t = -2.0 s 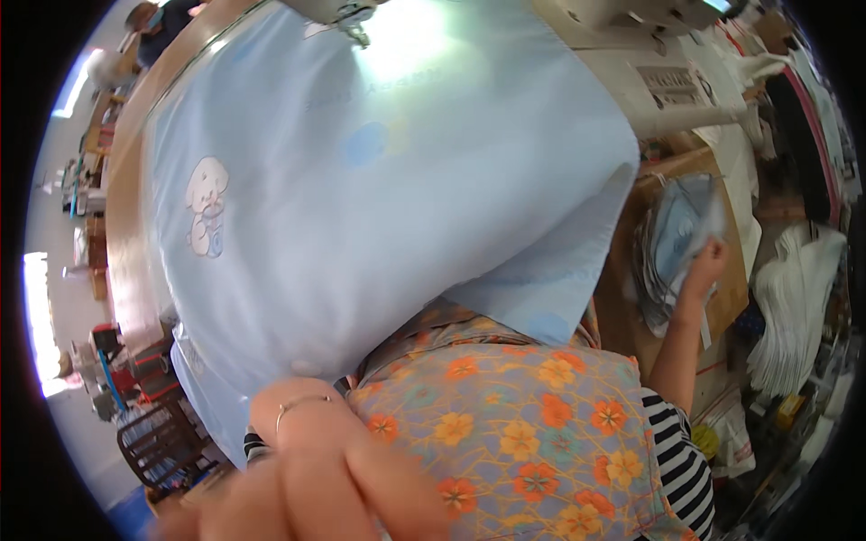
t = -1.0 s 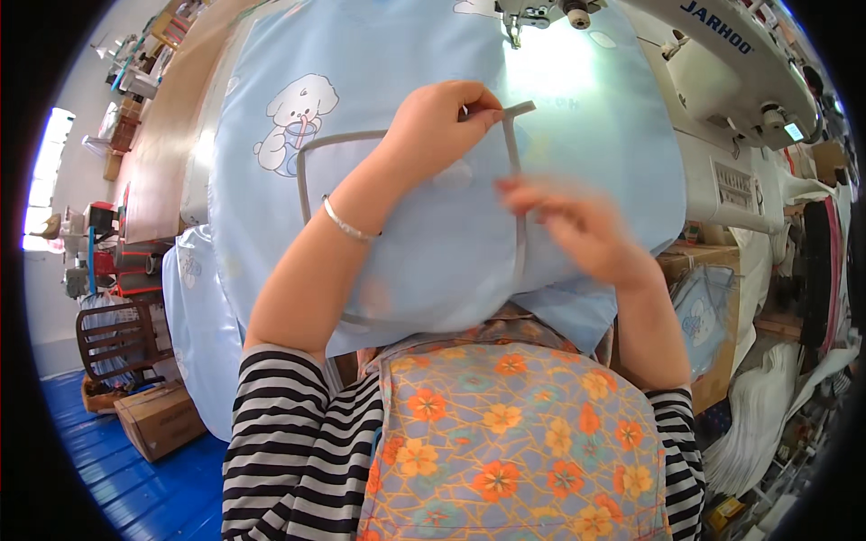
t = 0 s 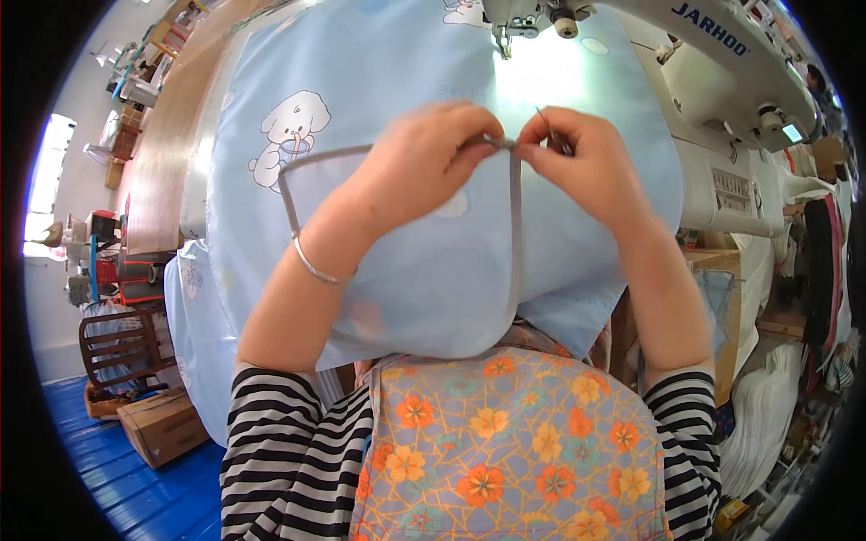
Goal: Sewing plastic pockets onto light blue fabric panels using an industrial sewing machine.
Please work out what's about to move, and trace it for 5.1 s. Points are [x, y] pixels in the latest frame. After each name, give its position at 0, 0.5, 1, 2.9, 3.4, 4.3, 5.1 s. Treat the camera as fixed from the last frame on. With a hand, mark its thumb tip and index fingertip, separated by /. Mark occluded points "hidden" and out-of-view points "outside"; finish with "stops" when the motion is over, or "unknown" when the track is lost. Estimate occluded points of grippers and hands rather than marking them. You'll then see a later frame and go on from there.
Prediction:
light blue fabric panel with puppy print: [440, 135] [439, 141] [441, 141] [426, 115] [415, 108] [438, 118] [437, 97]
clear plastic pocket with gray trim: [410, 250] [406, 131] [412, 137] [408, 100] [412, 95] [414, 100] [416, 80]
small black thread snips: [556, 138] [530, 59] [534, 91] [524, 140] [533, 174] [646, 285] [660, 294]
left hand: [484, 146]/[490, 139] [508, 105]/[506, 80] [507, 111]/[505, 77] [250, 186]/[237, 149] [338, 167]/[347, 146] [498, 164]/[516, 114] [490, 130]/[510, 99]
right hand: [523, 149]/[526, 145] [522, 71]/[522, 65] [536, 90]/[515, 70] [534, 140]/[516, 121] [544, 164]/[519, 144] [637, 270]/[640, 260] [636, 286]/[639, 281]

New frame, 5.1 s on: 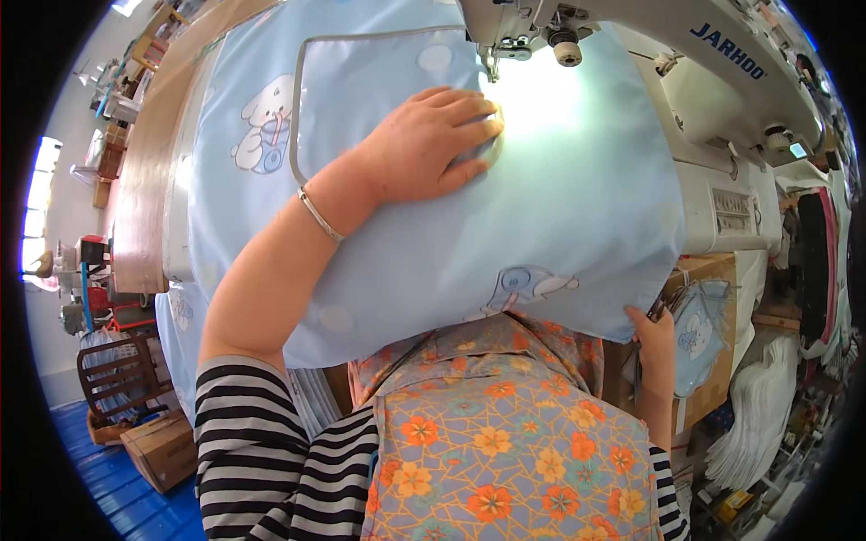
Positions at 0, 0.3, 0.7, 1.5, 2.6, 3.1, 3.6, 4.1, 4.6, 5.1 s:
light blue fabric panel with puppy print: [419, 122] [422, 102] [420, 89] [427, 99] [423, 127] [420, 126] [422, 125] [420, 114] [422, 102] [420, 105]
clear plastic pocket with gray trim: [395, 108] [393, 89] [389, 74] [381, 80] [381, 131] [395, 126] [396, 123] [394, 115] [401, 97] [398, 99]
small black thread snips: [656, 311] [644, 327] [600, 339] [690, 275] [712, 281] [722, 218] [678, 297] [692, 289] [601, 335] [600, 352]
left hand: [477, 160]/[499, 125] [472, 135]/[490, 107] [475, 115]/[484, 106] [468, 99]/[487, 88] [484, 118]/[484, 100] [491, 131]/[487, 101] [494, 152]/[496, 115] [489, 131]/[495, 110] [482, 154]/[495, 121] [494, 164]/[497, 128]
right hand: [632, 305]/[635, 298] [624, 315]/[624, 310] [604, 312]/[612, 299] [668, 255]/[695, 234] [683, 272]/[685, 267] [701, 211]/[699, 202] [661, 283]/[665, 280] [675, 274]/[681, 274] [613, 308]/[606, 305] [612, 324]/[617, 315]

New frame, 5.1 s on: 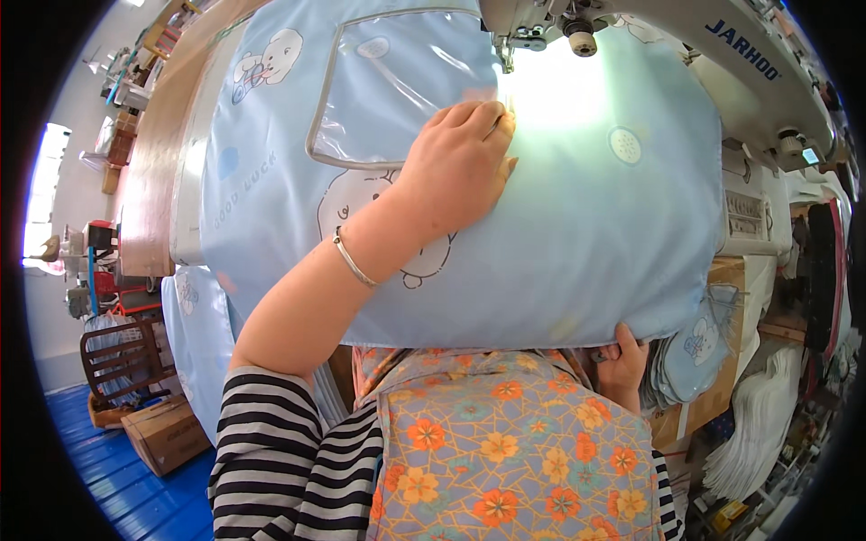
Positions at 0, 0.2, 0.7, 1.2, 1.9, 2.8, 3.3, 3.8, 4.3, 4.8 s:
light blue fabric panel with puppy print: [433, 95] [429, 84] [427, 72] [428, 71] [410, 89] [409, 109] [406, 104] [405, 104] [411, 95] [411, 89]
clear plastic pocket with gray trim: [410, 88] [409, 80] [405, 65] [405, 69] [392, 79] [406, 118] [406, 107] [406, 106] [409, 94] [409, 92]
small black thread snips: [606, 352] [610, 342] [687, 310] [729, 194] [628, 286] [571, 224] [531, 186] stops
left hand: [506, 156]/[510, 119] [508, 151]/[508, 111] [488, 120]/[500, 99] [481, 111]/[491, 92] [465, 96]/[489, 82] [512, 130]/[506, 104] [331, 191]/[341, 165] [294, 205]/[315, 174] [296, 192]/[317, 163] [294, 189]/[314, 160]
right hand: [619, 324]/[625, 315] [624, 314]/[633, 305] [665, 283]/[685, 272] [708, 186]/[726, 170] [592, 278]/[587, 269] [682, 137]/[677, 131] [541, 176]/[517, 162] [541, 172]/[516, 157] stops

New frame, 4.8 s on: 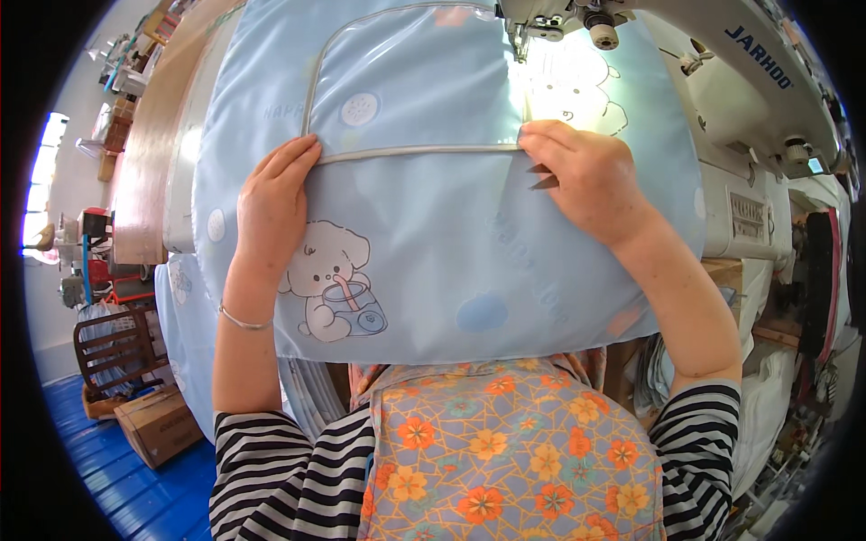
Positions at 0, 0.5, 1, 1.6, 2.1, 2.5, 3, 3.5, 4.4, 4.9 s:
light blue fabric panel with puppy print: [419, 74] [417, 56] [427, 44] [396, 54] [373, 62] [377, 60] [383, 65] [389, 57] [385, 45] [361, 23]
clear plastic pocket with gray trim: [417, 77] [416, 44] [427, 23] [412, 22] [412, 22] [412, 22] [412, 22] [414, 23] [398, 19] outside
small black thread snips: [544, 177] [542, 131] [556, 102] [595, 120] [481, 115] [353, 83] [516, 72] [511, 127] [575, 137] [688, 157]
left hand: [293, 174]/[315, 144] [299, 133]/[320, 107] [313, 95]/[332, 78] [276, 141]/[276, 113] [428, 279]/[432, 204] [447, 293]/[454, 223] [449, 294]/[460, 235] [339, 83]/[341, 76] [370, 145]/[384, 116] [459, 214]/[463, 196]
right hand: [547, 162]/[529, 147] [543, 127]/[525, 104] [559, 99]/[538, 78] [594, 126]/[571, 95] [470, 134]/[452, 98] [348, 96]/[346, 78] [511, 92]/[496, 67] [502, 144]/[480, 103] [552, 148]/[555, 118] [671, 154]/[675, 135]

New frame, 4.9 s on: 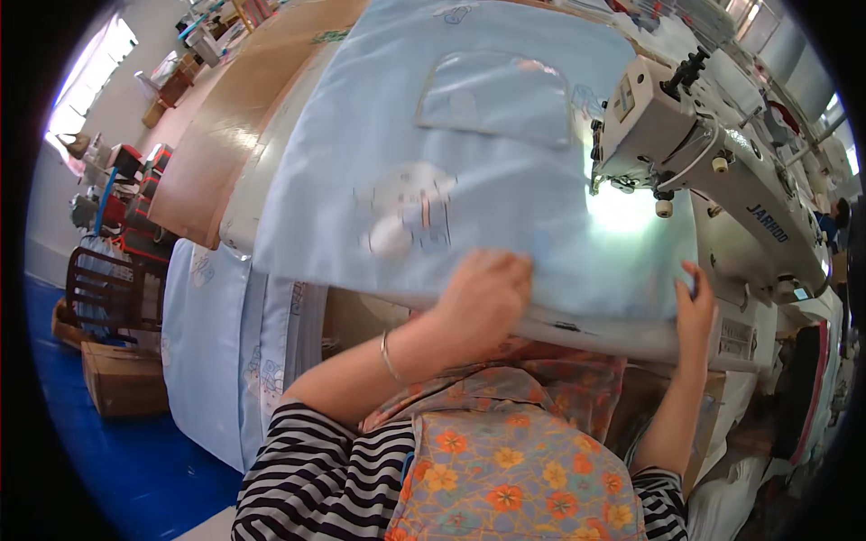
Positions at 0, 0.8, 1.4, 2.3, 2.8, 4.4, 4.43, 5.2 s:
small black thread snips: [695, 284] [691, 239] [688, 261] [697, 257] [699, 245] [528, 305] [517, 303] [646, 348]
light blue fabric panel with puppy print: [210, 345] [210, 345] [214, 355] [201, 348] [209, 358] [330, 229] [336, 243] [497, 268]
left hand: [516, 303]/[523, 289] [495, 192]/[494, 170] [252, 362]/[238, 356] [238, 343]/[226, 330] [255, 350]/[254, 347] [503, 194]/[516, 188] [498, 195]/[512, 190] [473, 174]/[478, 148]
right hand: [683, 281]/[690, 264] [686, 236]/[686, 222] [676, 257]/[672, 240] [686, 254]/[682, 241] [693, 240]/[689, 227] [537, 307]/[517, 263] [530, 305]/[508, 261] [633, 342]/[634, 328]

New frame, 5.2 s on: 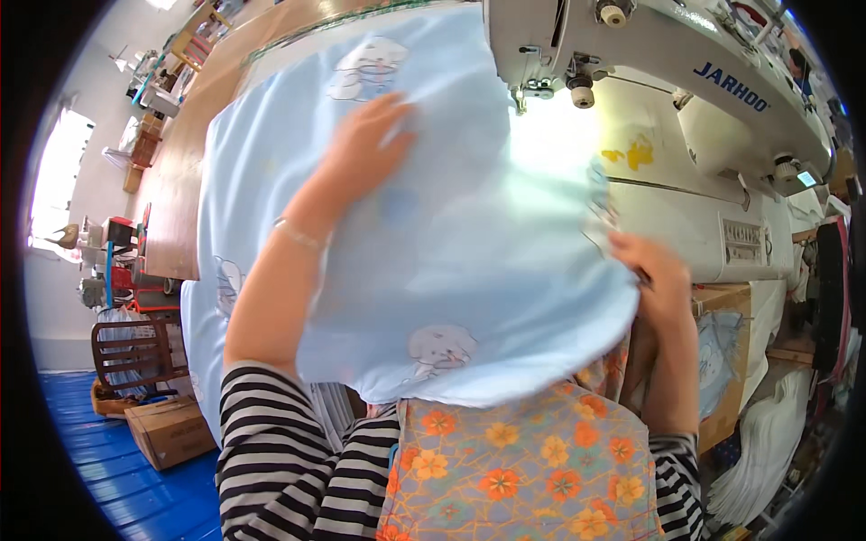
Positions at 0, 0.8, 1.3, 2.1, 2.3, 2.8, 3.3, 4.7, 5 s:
small black thread snips: [639, 275] [687, 318] [680, 313] [637, 383] [657, 383] [715, 370] [565, 270] [553, 190] [547, 110]
light blue fabric panel with puppy print: [419, 223] [437, 214] [456, 216] [493, 223] [484, 217] [502, 220] [449, 205] stops
gray-trimmed plastic pocket with puppy print: [717, 354] [717, 354] [717, 354] [717, 354] [717, 354] [723, 374] [486, 269] [426, 286] [436, 206]
left hand: [400, 136]/[399, 110] [244, 205]/[230, 192] [235, 195]/[225, 183] [376, 182]/[384, 142] [423, 217]/[439, 175] [451, 238]/[462, 189] [409, 232]/[402, 201] [493, 204]/[497, 200] [480, 151]/[487, 131]
right hand: [623, 270]/[620, 254] [685, 306]/[679, 291] [671, 298]/[673, 283] [631, 383]/[630, 371] [655, 381]/[658, 372] [711, 363]/[711, 364] [557, 284]/[541, 257] [526, 202]/[527, 202] [531, 120]/[538, 125]

